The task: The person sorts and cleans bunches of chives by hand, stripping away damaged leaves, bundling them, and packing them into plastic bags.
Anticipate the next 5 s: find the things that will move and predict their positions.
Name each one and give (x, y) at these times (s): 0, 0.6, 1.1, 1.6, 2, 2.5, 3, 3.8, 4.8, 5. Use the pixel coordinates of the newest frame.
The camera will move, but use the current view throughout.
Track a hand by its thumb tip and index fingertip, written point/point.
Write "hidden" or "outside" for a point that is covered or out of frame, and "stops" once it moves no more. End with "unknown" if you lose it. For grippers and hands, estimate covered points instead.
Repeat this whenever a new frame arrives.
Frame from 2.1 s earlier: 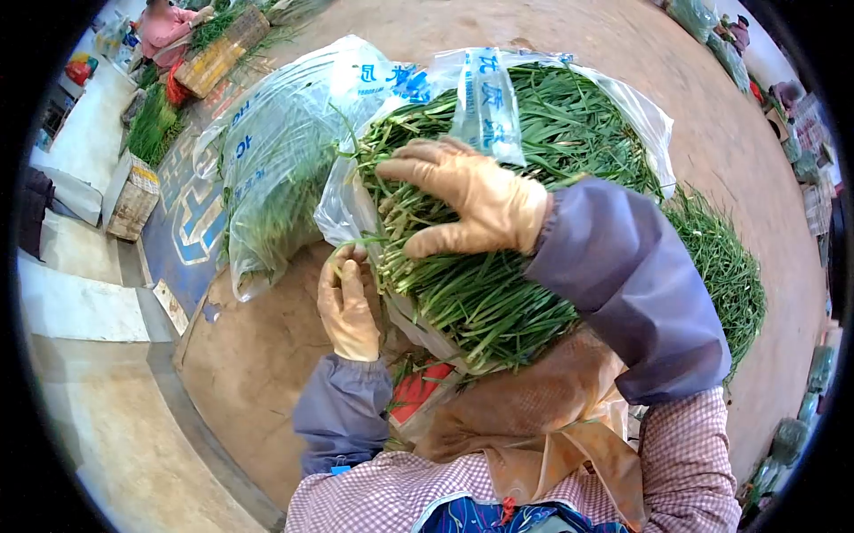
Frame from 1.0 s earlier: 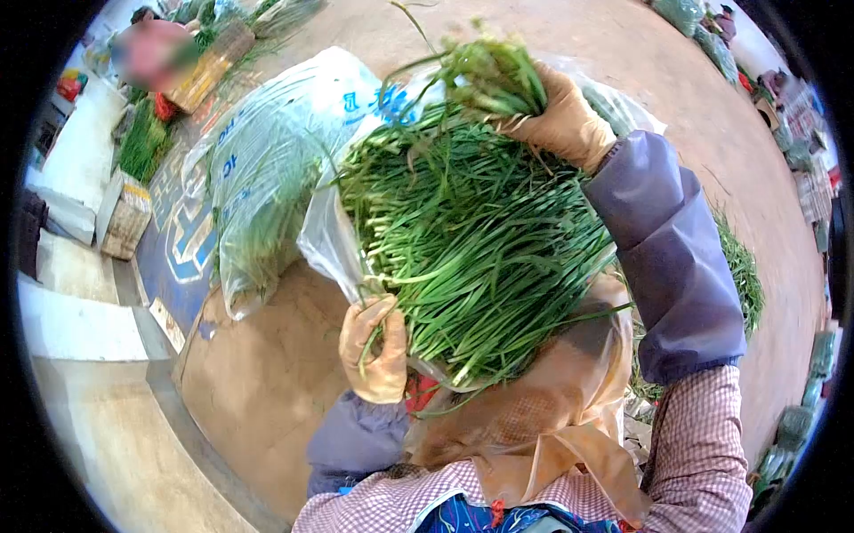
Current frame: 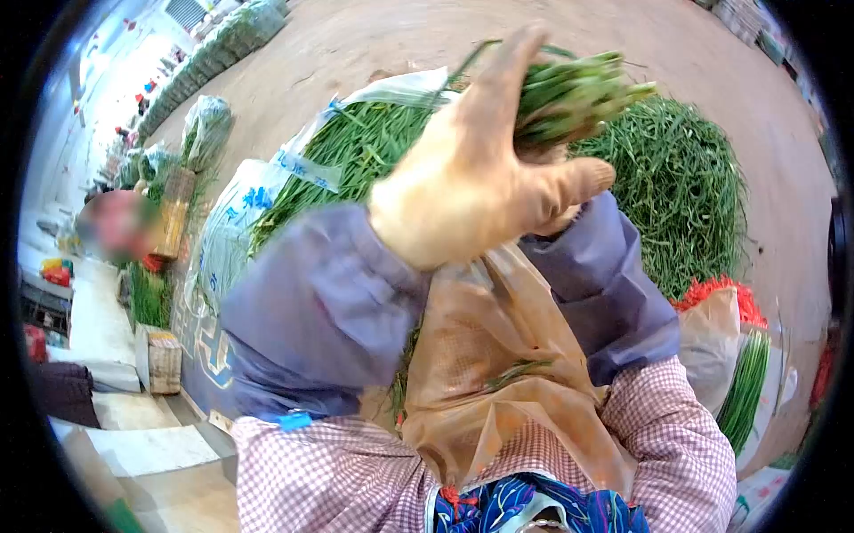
bunch of green chives: (540, 113) (589, 291) (598, 289) (606, 262) (600, 188) (513, 286) (503, 302) (509, 311) (521, 318) (522, 312)
left hand: (594, 174)/(537, 48) (619, 266)/(607, 262) (581, 354)/(579, 313) (556, 336)/(557, 314) (573, 238)/(566, 204) (447, 369)/(450, 352) (441, 378)/(443, 364) (446, 378)/(451, 350) (443, 380)/(451, 354) (441, 384)/(448, 363)
right hand: (539, 120)/(492, 104) (668, 214)/(646, 200) (645, 216)/(618, 219) (662, 231)/(627, 213) (602, 258)/(558, 249) (604, 213)/(579, 207) (671, 185)/(665, 187) (611, 233)/(613, 228) (559, 282)/(553, 268) (569, 263)/(568, 252)

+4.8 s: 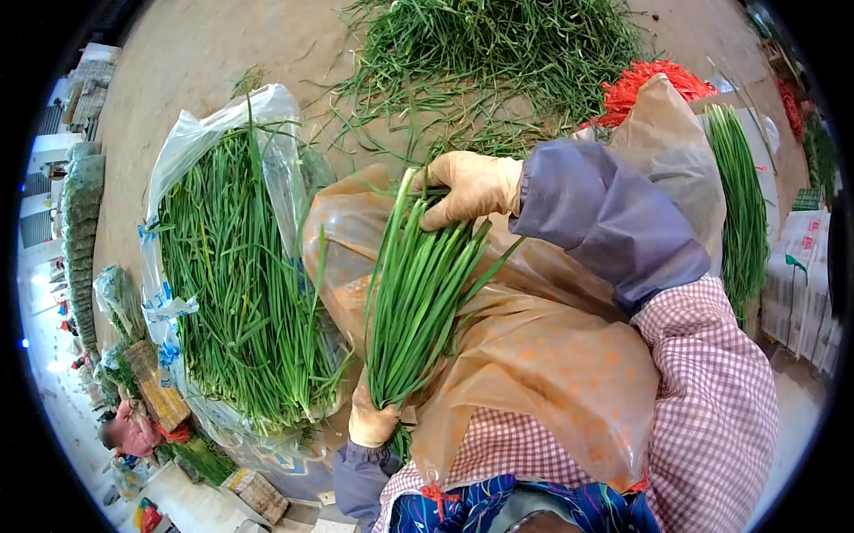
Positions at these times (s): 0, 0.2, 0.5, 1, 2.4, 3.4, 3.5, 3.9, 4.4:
bunch of green chives: (414, 300) (411, 291) (400, 289) (390, 286) (403, 290) (425, 305) (426, 298) (395, 287) (413, 313)
left hand: (404, 389)/(393, 361) (407, 391)/(399, 369) (409, 398)/(412, 386) (400, 407)/(418, 376) (418, 404)/(418, 375) (414, 404)/(398, 356) (403, 408)/(386, 352) (340, 394)/(338, 338) (371, 385)/(371, 348)
right hand: (429, 225)/(416, 208) (427, 192)/(420, 177) (510, 117)/(504, 79) (543, 183)/(529, 164) (469, 130)/(466, 137) (451, 237)/(438, 223) (444, 232)/(430, 220) (492, 117)/(486, 118) (405, 258)/(395, 230)

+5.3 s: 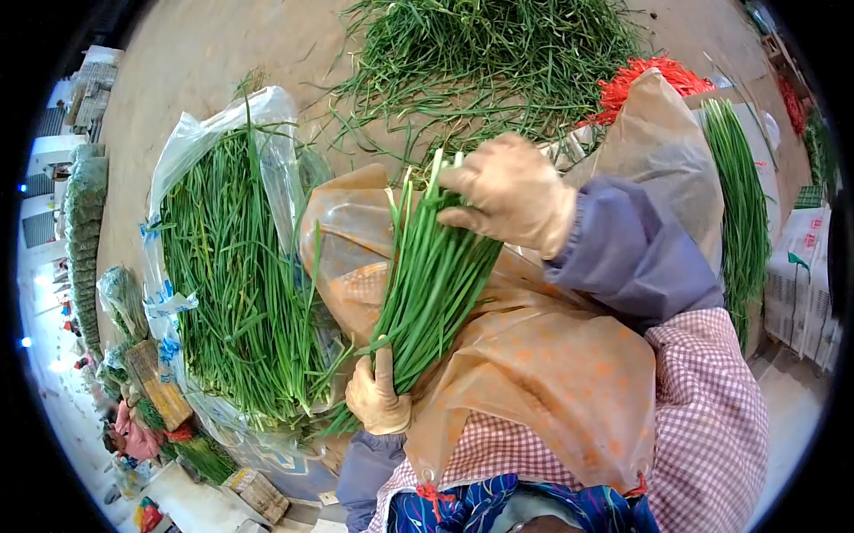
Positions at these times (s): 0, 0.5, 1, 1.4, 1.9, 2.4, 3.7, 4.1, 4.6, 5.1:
bunch of green chives: (430, 286) (432, 277) (434, 277) (428, 286) (431, 282) (427, 295) (521, 189) (598, 72) (572, 119) (508, 160)
left hand: (392, 385)/(383, 341) (395, 385)/(383, 343) (396, 385)/(382, 343) (397, 388)/(384, 347) (403, 387)/(385, 347) (427, 397)/(417, 360) (434, 267)/(425, 253) (421, 206)/(409, 166) (634, 167)/(563, 9) (549, 185)/(546, 136)
right hand: (455, 203)/(456, 179) (506, 146)/(498, 125) (528, 106)/(525, 94) (443, 195)/(436, 183) (527, 214)/(518, 175) (430, 190)/(414, 190) (585, 19)/(561, 6) (671, 5)/(673, 3) (591, 19)/outside outside

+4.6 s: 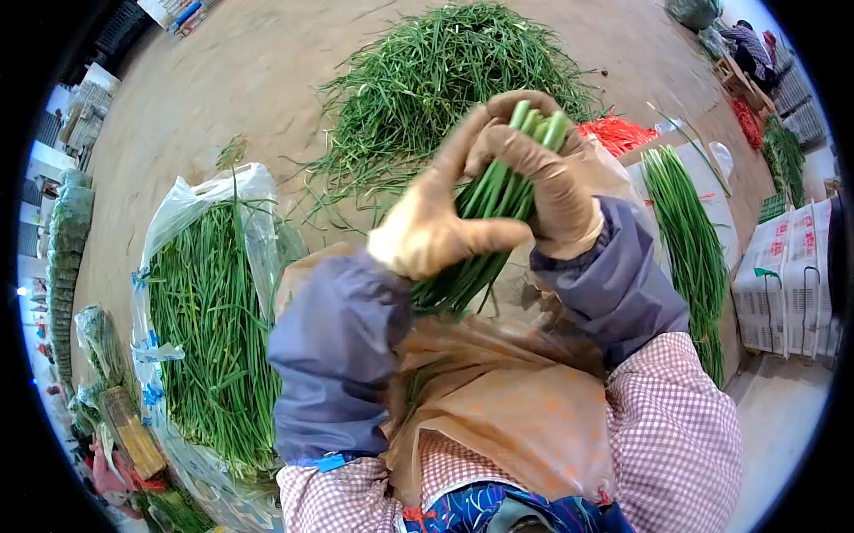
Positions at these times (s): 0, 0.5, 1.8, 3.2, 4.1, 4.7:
bunch of green chives: (491, 207) (453, 242) (704, 260) (684, 234) (683, 226) (683, 226)
left hand: (528, 242)/(484, 114) (476, 261)/(476, 220) (555, 137)/(548, 126) (667, 248)/(663, 233) (680, 257)/(678, 259) (689, 204)/(684, 200)
right hand: (493, 131)/(498, 107) (413, 94)/(378, 75) (720, 271)/(709, 238) (691, 276)/(694, 271) (702, 247)/(686, 274) (675, 255)/(673, 261)

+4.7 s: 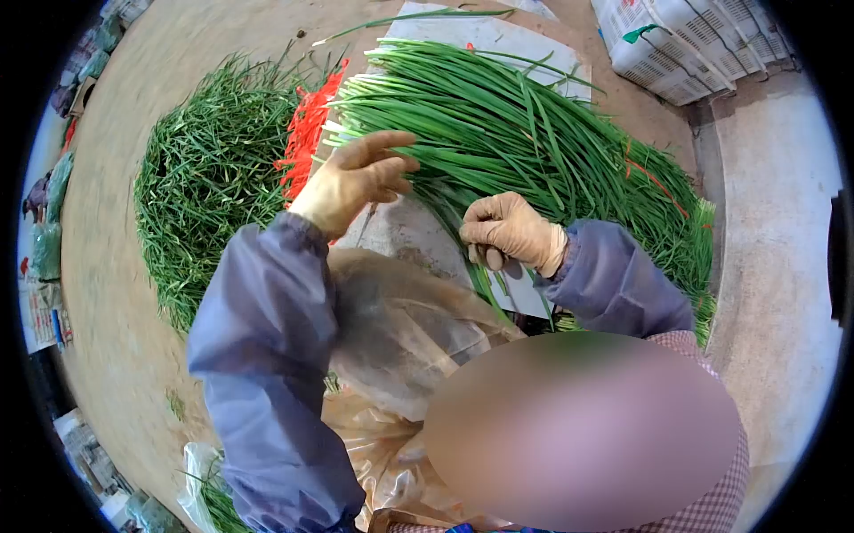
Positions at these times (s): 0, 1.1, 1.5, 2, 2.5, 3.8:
withered chive leaf: hidden (542, 141) (540, 135) (513, 184) (381, 390) hidden
left hand: (404, 166)/(408, 146) (397, 165)/(397, 140) (399, 168)/(399, 142) (485, 201)/(493, 208) (291, 307)/(321, 287) outside
right hand: (461, 232)/(465, 241) (545, 143)/(545, 139) (537, 134)/(542, 129) (533, 210)/(532, 213) (422, 422)/(418, 411) outside

